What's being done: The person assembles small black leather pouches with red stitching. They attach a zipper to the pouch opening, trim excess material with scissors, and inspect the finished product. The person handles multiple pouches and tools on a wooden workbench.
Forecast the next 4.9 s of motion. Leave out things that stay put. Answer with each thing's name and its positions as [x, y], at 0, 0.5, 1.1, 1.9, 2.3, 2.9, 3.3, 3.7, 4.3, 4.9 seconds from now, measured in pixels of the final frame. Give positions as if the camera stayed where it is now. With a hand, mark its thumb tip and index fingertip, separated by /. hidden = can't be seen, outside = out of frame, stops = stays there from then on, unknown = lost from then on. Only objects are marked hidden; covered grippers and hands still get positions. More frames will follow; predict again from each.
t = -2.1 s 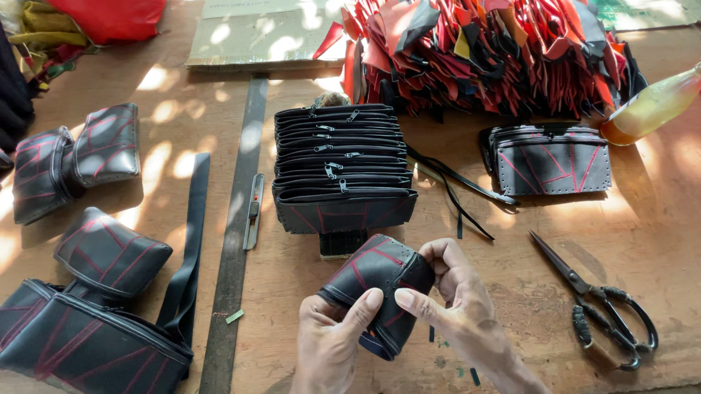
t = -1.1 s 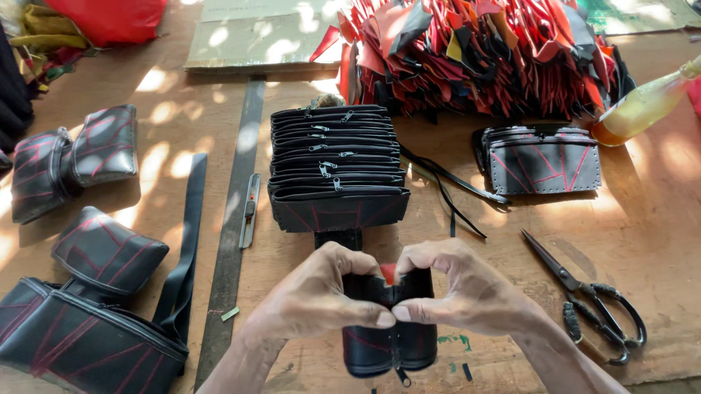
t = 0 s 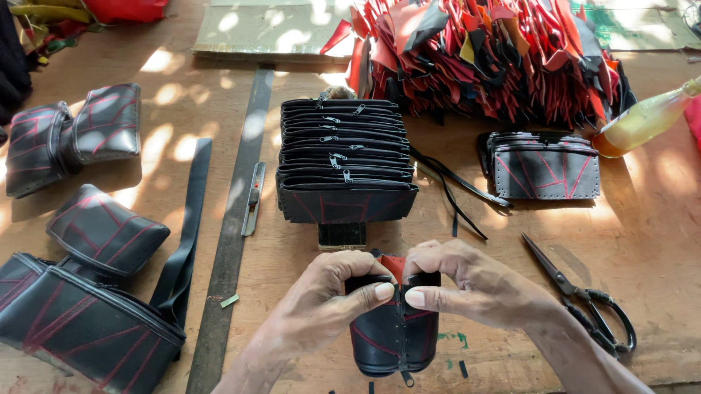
small black zippered pouch with red stitching: [393, 317] [395, 322] [397, 327] [401, 323] [409, 321] [404, 320] [415, 305] [402, 322] [410, 343] [399, 330]
left hand: [393, 293]/[397, 293] [400, 306]/[399, 305] [394, 316]/[390, 312] [399, 324]/[404, 316] [412, 319]/[419, 315] [398, 294]/[410, 300] [414, 276]/[426, 275] [413, 320]/[400, 321] [379, 300]/[385, 294] [404, 315]/[407, 313]
right hand: [410, 302]/[416, 298] [414, 320]/[420, 316] [412, 307]/[414, 304] [420, 320]/[430, 306] [427, 317]/[446, 300] [434, 302]/[428, 306] [443, 274]/[440, 285] [468, 277]/[424, 258] [423, 300]/[408, 306] [431, 317]/[424, 311]

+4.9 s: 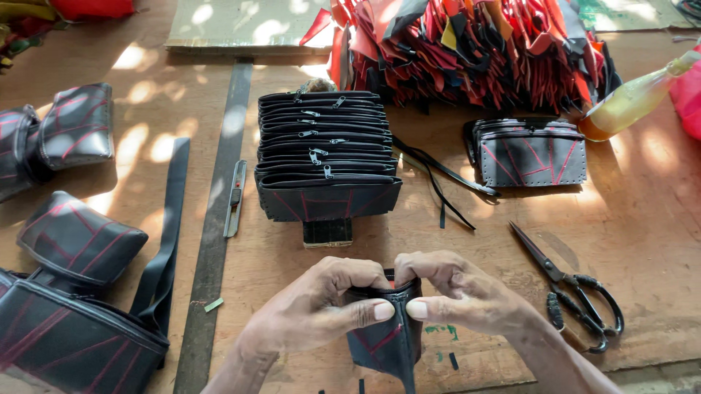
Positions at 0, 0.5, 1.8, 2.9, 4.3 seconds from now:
small black zippered pouch with red stitching: [386, 325] [391, 326] [384, 321] [347, 276] [374, 305]
left hand: [389, 311]/[394, 308] [389, 313]/[381, 320] [385, 324]/[392, 309] [352, 288]/[349, 255] [376, 287]/[378, 276]
right hand: [417, 311]/[412, 304] [412, 314]/[421, 306] [404, 327]/[405, 295] [373, 295]/[378, 261] [390, 287]/[395, 288]

